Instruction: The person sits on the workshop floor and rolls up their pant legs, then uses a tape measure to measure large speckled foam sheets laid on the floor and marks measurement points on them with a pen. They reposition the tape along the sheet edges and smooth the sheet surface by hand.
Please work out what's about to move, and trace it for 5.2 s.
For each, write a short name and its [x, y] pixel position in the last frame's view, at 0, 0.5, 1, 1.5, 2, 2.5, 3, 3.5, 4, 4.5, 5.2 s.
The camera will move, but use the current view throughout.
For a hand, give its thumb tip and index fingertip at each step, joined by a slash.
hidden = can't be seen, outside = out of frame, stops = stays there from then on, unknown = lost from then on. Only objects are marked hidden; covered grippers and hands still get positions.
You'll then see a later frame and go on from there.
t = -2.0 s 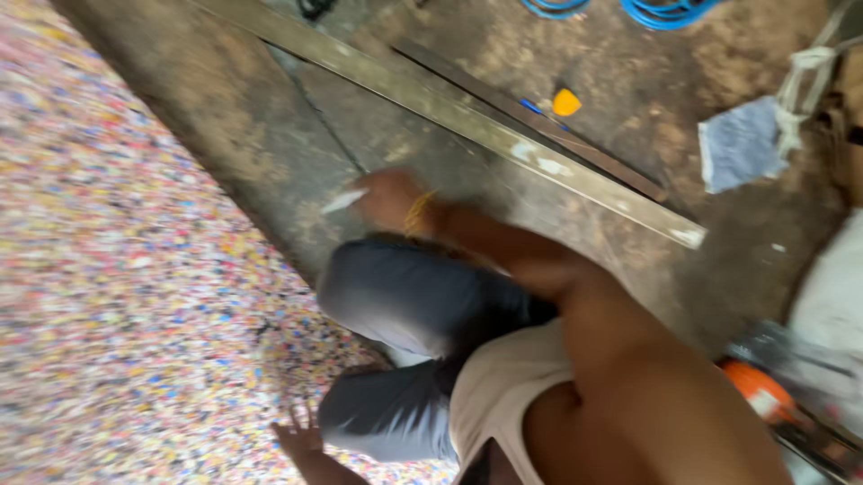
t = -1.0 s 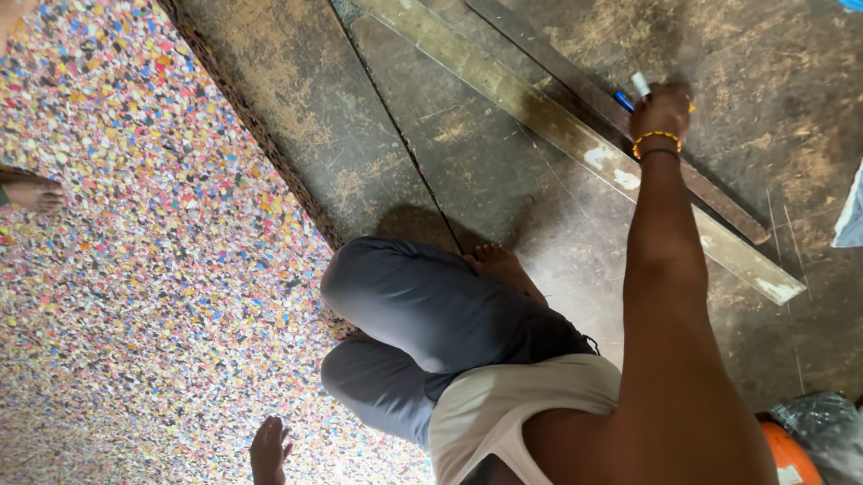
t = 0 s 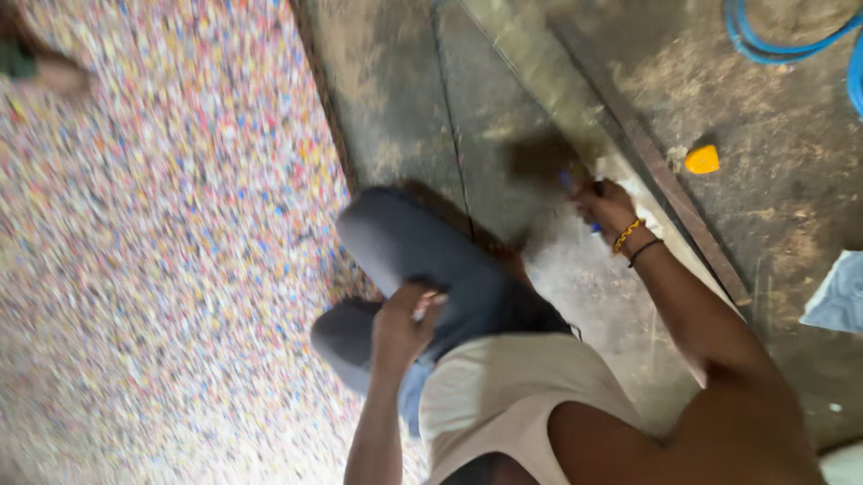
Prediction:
yellow tape measure: [701, 160] [701, 160] [701, 160] [701, 160] [701, 160] [701, 160] [700, 161] [667, 125] [342, 161] [301, 217] [310, 247]
black marker pen: [597, 189] [555, 279] [538, 285] [514, 260] [538, 263] [723, 168] [706, 156] [692, 122] [373, 195] [336, 233] [352, 268]
white marker cap: [605, 195] [544, 266] [522, 274] [500, 251] [524, 255] [722, 156] [707, 144] [702, 108] [329, 123] hidden hidden
blue pen: [581, 203] [511, 294] hidden hidden hidden hidden hidden hidden hidden hidden hidden
left hand: [432, 302]/[426, 294] [498, 310]/[480, 307] [495, 301]/[488, 301] [495, 298]/[488, 296] [381, 321]/[381, 319] [430, 426]/[422, 388] [505, 417]/[507, 411] [516, 389]/[518, 377] [382, 372]/[369, 372] [563, 399]/[568, 401] [390, 350]/[374, 374]
right hand: [575, 187]/[577, 187] [539, 296]/[536, 291] [525, 299]/[515, 284] [501, 272]/[504, 258] [527, 273]/[532, 259] [688, 156]/[724, 133] [681, 150]/[690, 146] [682, 88]/[663, 99] [338, 132]/[318, 154] [281, 198]/[283, 222] [288, 228]/[295, 253]

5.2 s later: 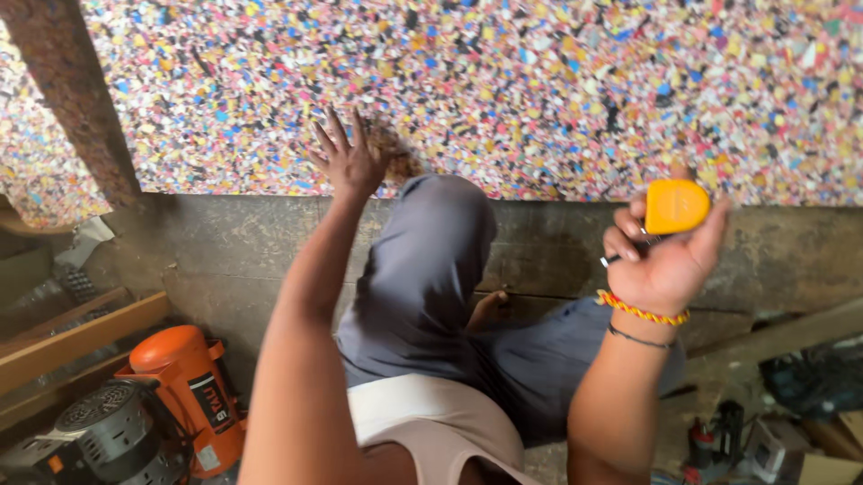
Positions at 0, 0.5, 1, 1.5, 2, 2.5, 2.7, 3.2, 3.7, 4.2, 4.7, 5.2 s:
yellow tape measure: [676, 206] [620, 194] [577, 177] [593, 204] [593, 203] [592, 196] [586, 192] [583, 192] [568, 191] [538, 188] [563, 167] [557, 171]
black marker pen: [623, 255] [610, 240] [588, 220] [597, 242] [600, 242] [599, 235] [594, 230] [589, 228] [576, 223] [542, 221] hidden hidden
white marker cap: hidden hidden [641, 162] [659, 193] [659, 193] [653, 186] hidden hidden hidden hidden hidden hidden
left hand: [393, 150]/[353, 112] [420, 160]/[362, 114] [424, 156]/[369, 114] [423, 120]/[361, 106] [424, 120]/[357, 100] [423, 118]/[355, 98] [422, 116]/[356, 97] [422, 112]/[358, 97] [418, 107]/[360, 96] [401, 92]/[354, 79] [670, 433]/[695, 421] [643, 424]/[647, 409]
right hand: [734, 205]/[680, 184] [684, 188]/[631, 180] [639, 162]/[592, 156] [658, 191]/[608, 183] [656, 192]/[609, 177] [651, 184]/[605, 172] [643, 178]/[598, 166] [636, 174]/[592, 163] [615, 170]/[575, 161] [563, 161]/[535, 156] [580, 130]/[554, 129] [576, 130]/[548, 134]

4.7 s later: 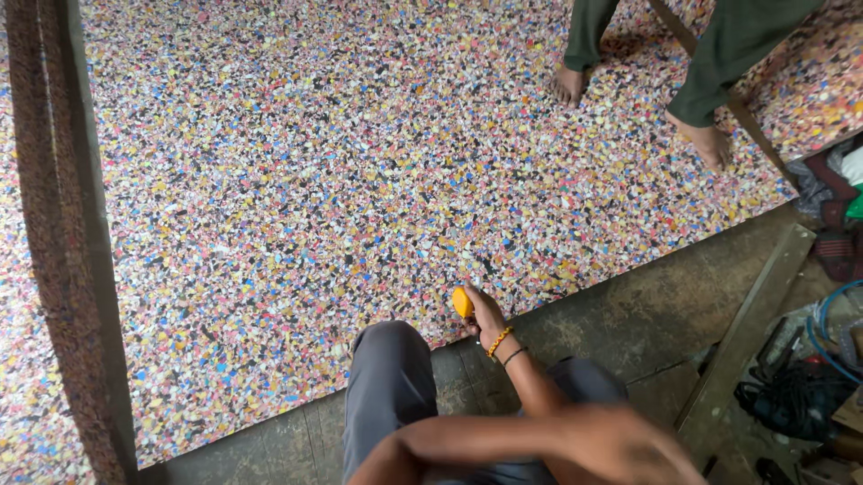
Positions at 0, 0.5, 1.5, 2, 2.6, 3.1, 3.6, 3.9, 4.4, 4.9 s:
yellow tape measure: [462, 302] [456, 302] [452, 299] [466, 286] [445, 299] [428, 307] [345, 305] [403, 292] [428, 294] [436, 293]
black marker pen: hidden hidden [469, 327] [478, 312] [479, 300] [471, 299] [622, 286] [494, 287] [467, 296] [556, 278]
white marker cap: hidden hidden hidden hidden [481, 278] [470, 283] [652, 282] [502, 271] [463, 282] [567, 265]
left hand: [641, 459]/[654, 441] outside/[651, 479] outside/[651, 483] [590, 444]/[606, 432] [461, 309]/[457, 289] [436, 317]/[439, 291] [358, 303]/[353, 300] [417, 291]/[411, 289] [448, 291]/[445, 294] [450, 293]/[443, 293]
right hand: [466, 281]/[454, 289] [461, 280]/[450, 291] [461, 279]/[445, 286] [484, 272]/[463, 272] [459, 290]/[459, 302] [448, 309]/[453, 296] [596, 258]/[614, 262] [474, 273]/[479, 276] [452, 288]/[452, 286] [540, 259]/[539, 257]

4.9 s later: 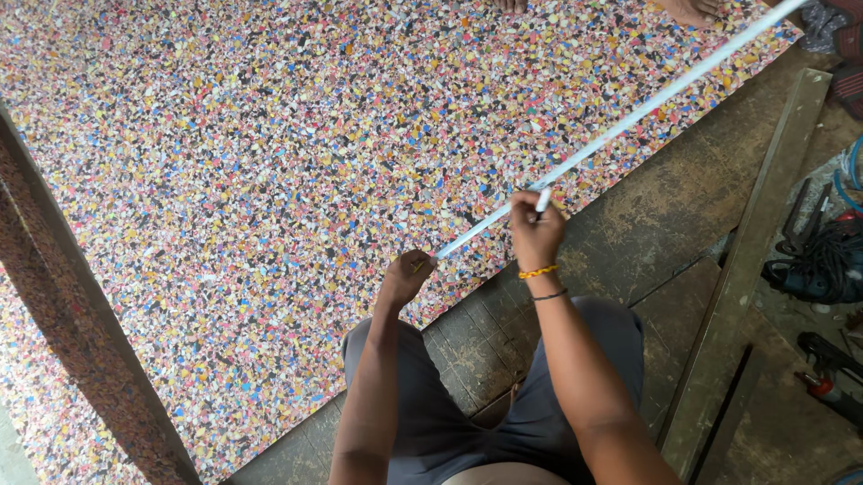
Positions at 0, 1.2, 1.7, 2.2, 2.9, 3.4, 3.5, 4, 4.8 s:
yellow tape measure: [418, 265] [410, 264] [364, 284] [312, 323] [370, 295] [383, 293] [381, 297] [384, 307] [277, 429]
black marker pen: [535, 216] [446, 253] [516, 212] [540, 200] [488, 223] [487, 231] [487, 231] [481, 237] [415, 253]
white marker cap: [543, 199] [440, 243] [522, 198] [548, 183] [486, 208] [484, 214] [484, 214] [476, 224] [402, 235]
left hand: [435, 260]/[430, 261] [428, 260]/[427, 262] [372, 282]/[369, 283] [322, 318]/[317, 317] [385, 289]/[380, 290] [398, 288]/[394, 289] [397, 291]/[392, 293] [398, 306]/[392, 307] [297, 416]/[287, 417]
right hand: [514, 201]/[512, 199] [437, 255]/[435, 247] [493, 199]/[494, 197] [516, 188]/[523, 173] [474, 220]/[474, 219] [473, 226]/[474, 228] [473, 226]/[476, 229] [470, 237]/[473, 235] [388, 253]/[388, 253]

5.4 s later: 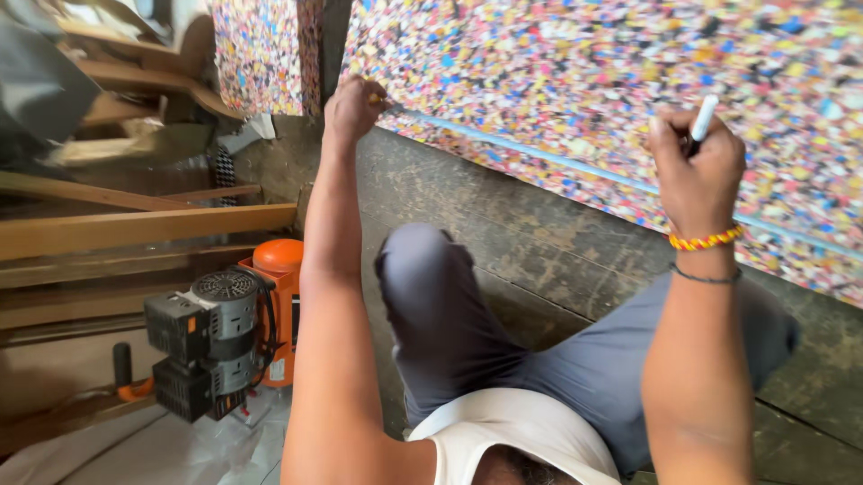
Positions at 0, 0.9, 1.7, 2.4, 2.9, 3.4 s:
black marker pen: [689, 145] [527, 195] [501, 105] [420, 102] [409, 118] [419, 104]
white marker cap: [704, 117] [504, 175] [475, 85] [460, 61] stops
left hand: [388, 105]/[382, 94] [373, 88]/[369, 83] [369, 85]/[367, 81] [383, 83]/[379, 83] stops
right hand: [651, 122]/[654, 137] [520, 189]/[522, 195] [486, 97]/[494, 110] [414, 96]/[411, 88] [405, 114]/[400, 111] [419, 98]/[412, 99]

